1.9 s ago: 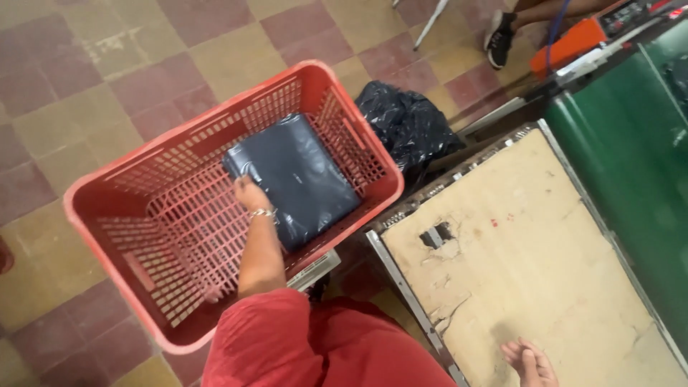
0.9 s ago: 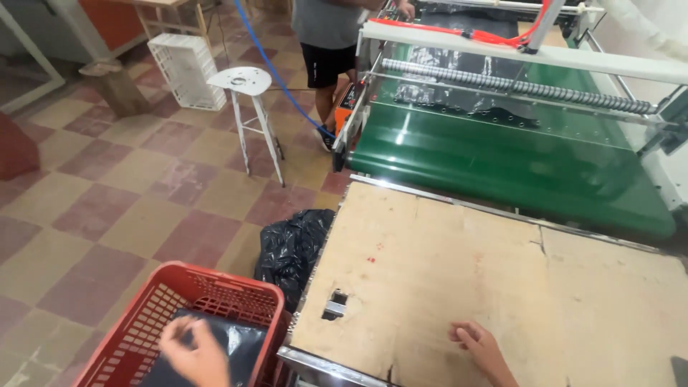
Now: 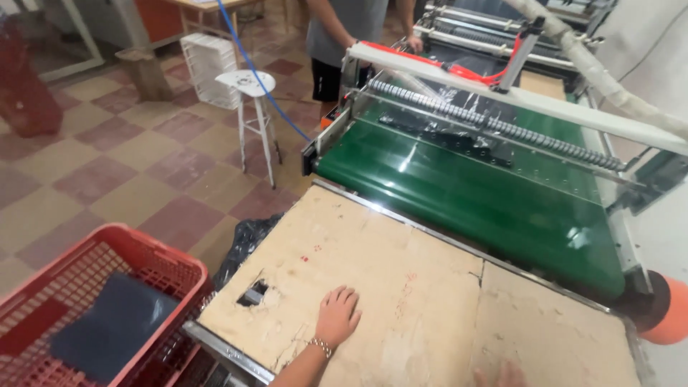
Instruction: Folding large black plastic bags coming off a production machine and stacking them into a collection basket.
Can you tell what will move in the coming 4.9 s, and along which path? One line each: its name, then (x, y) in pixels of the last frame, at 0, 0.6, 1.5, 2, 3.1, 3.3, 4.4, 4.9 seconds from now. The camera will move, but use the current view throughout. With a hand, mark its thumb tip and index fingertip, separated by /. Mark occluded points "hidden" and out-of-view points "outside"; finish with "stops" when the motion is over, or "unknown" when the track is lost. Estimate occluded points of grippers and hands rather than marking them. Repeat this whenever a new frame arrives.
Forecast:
black plastic bag: (460, 116) (460, 116) (460, 116) (460, 116) (411, 299) (428, 329) (394, 283) (387, 304)
left hand: (360, 311)/(358, 298) (362, 309)/(361, 297) (402, 258)/(399, 264) (405, 206)/(406, 216) unknown
right hand: (475, 367)/(502, 357) (463, 370)/(491, 358) (463, 374)/(490, 359) (456, 378)/(487, 361) outside unknown

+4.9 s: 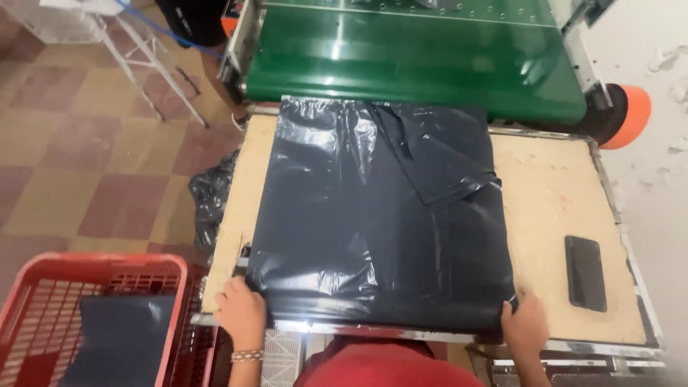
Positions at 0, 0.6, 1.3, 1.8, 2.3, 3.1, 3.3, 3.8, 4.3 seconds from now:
black plastic bag: (382, 215) (403, 186) (403, 172) (404, 177) (404, 202) (390, 208) (386, 179) (380, 205) (378, 218)
left hand: (254, 288)/(248, 280) (401, 229)/(400, 203) (380, 146)/(379, 143) (255, 144)/(285, 153) (280, 162)/(274, 145) (278, 148)/(275, 146) (270, 118)/(271, 115) (270, 234)/(273, 233) (377, 246)/(376, 220)
right hand: (503, 299)/(517, 289) (451, 154)/(459, 147) (471, 126)/(482, 117) (503, 185)/(497, 182) (504, 197)/(487, 193) (482, 157)/(484, 150) (508, 129)/(511, 122) (501, 248)/(499, 242) (373, 242)/(375, 214)

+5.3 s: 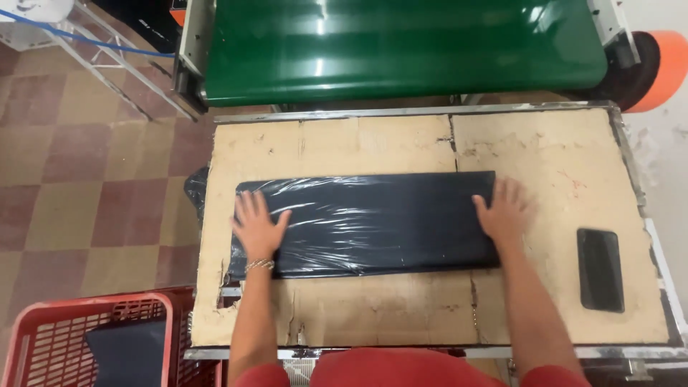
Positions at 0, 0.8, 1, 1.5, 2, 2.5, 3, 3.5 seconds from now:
black plastic bag: (368, 224) (369, 297) (409, 276) (432, 263) (442, 276) (450, 281) (391, 382) outside
left hand: (291, 213)/(261, 193) (366, 323)/(358, 321) (353, 236)/(369, 265) (363, 282)/(361, 290) (437, 328)/(427, 294) (418, 248)/(403, 236) outside outside
right hand: (474, 196)/(498, 175) (360, 358)/(350, 335) (414, 307)/(398, 300) (453, 318)/(455, 302) (437, 350)/(438, 313) (481, 299)/(504, 266) (434, 316)/(435, 282) (262, 371)/(253, 355)

